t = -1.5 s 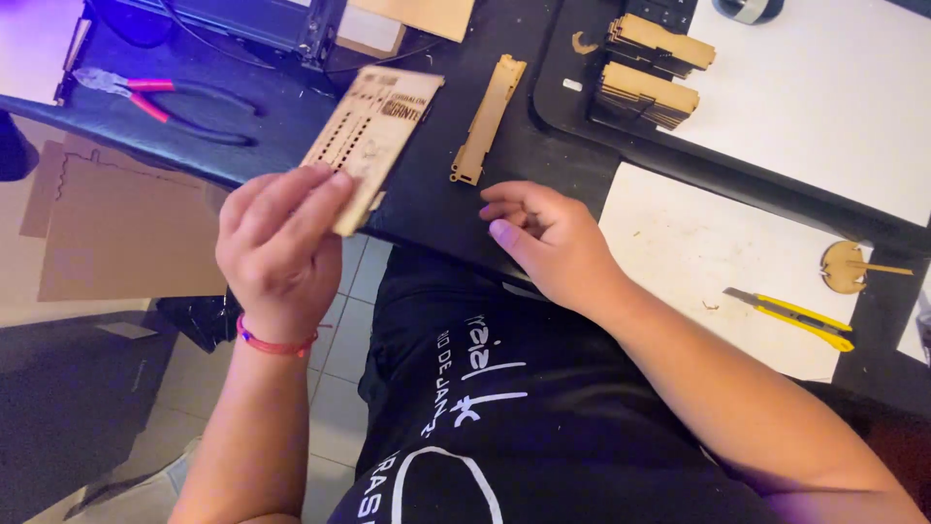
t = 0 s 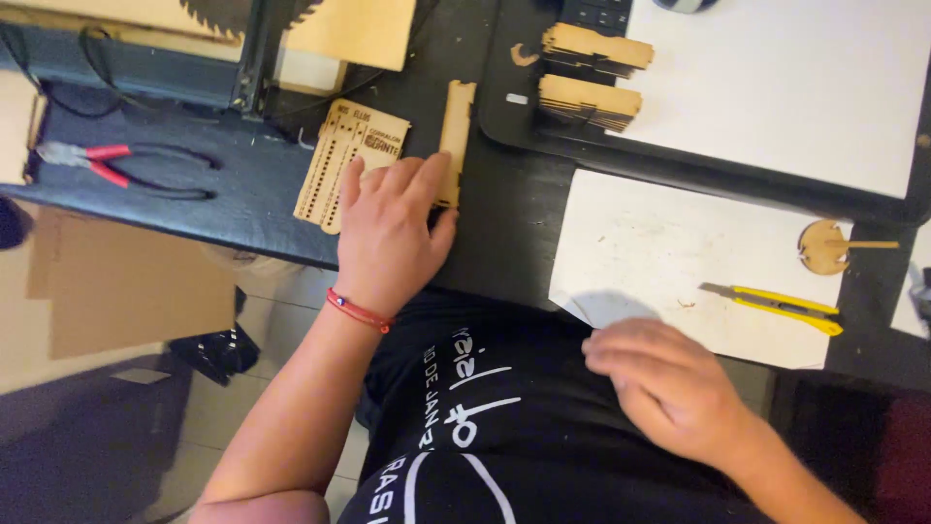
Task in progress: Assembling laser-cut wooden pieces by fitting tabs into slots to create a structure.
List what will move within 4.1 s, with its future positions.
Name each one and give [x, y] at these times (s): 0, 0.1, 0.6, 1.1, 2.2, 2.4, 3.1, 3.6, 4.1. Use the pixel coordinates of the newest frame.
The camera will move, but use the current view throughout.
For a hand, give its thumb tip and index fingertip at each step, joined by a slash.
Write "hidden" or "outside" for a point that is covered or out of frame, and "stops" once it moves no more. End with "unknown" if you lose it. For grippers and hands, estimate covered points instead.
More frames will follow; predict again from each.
engraved wooden panel with rows of holes: [351, 167] [351, 167] [351, 167] [351, 167] [360, 160] [367, 165] [391, 154] stops
left hand: [451, 215]/[445, 160] [447, 208]/[445, 152] [465, 165]/[456, 117] [470, 157]/[450, 97] [342, 235]/[323, 161] [347, 238]/[336, 158] [379, 226]/[352, 157] [393, 223]/[352, 159] [429, 229]/[368, 153]
right hand: [616, 364]/[590, 360] [623, 381]/[599, 378] [673, 405]/[651, 397] [699, 397]/[675, 391] [649, 387]/[629, 380] [646, 389]/[624, 382] [612, 388]/[589, 379] [582, 386]/[558, 380] [575, 400]/[559, 394]

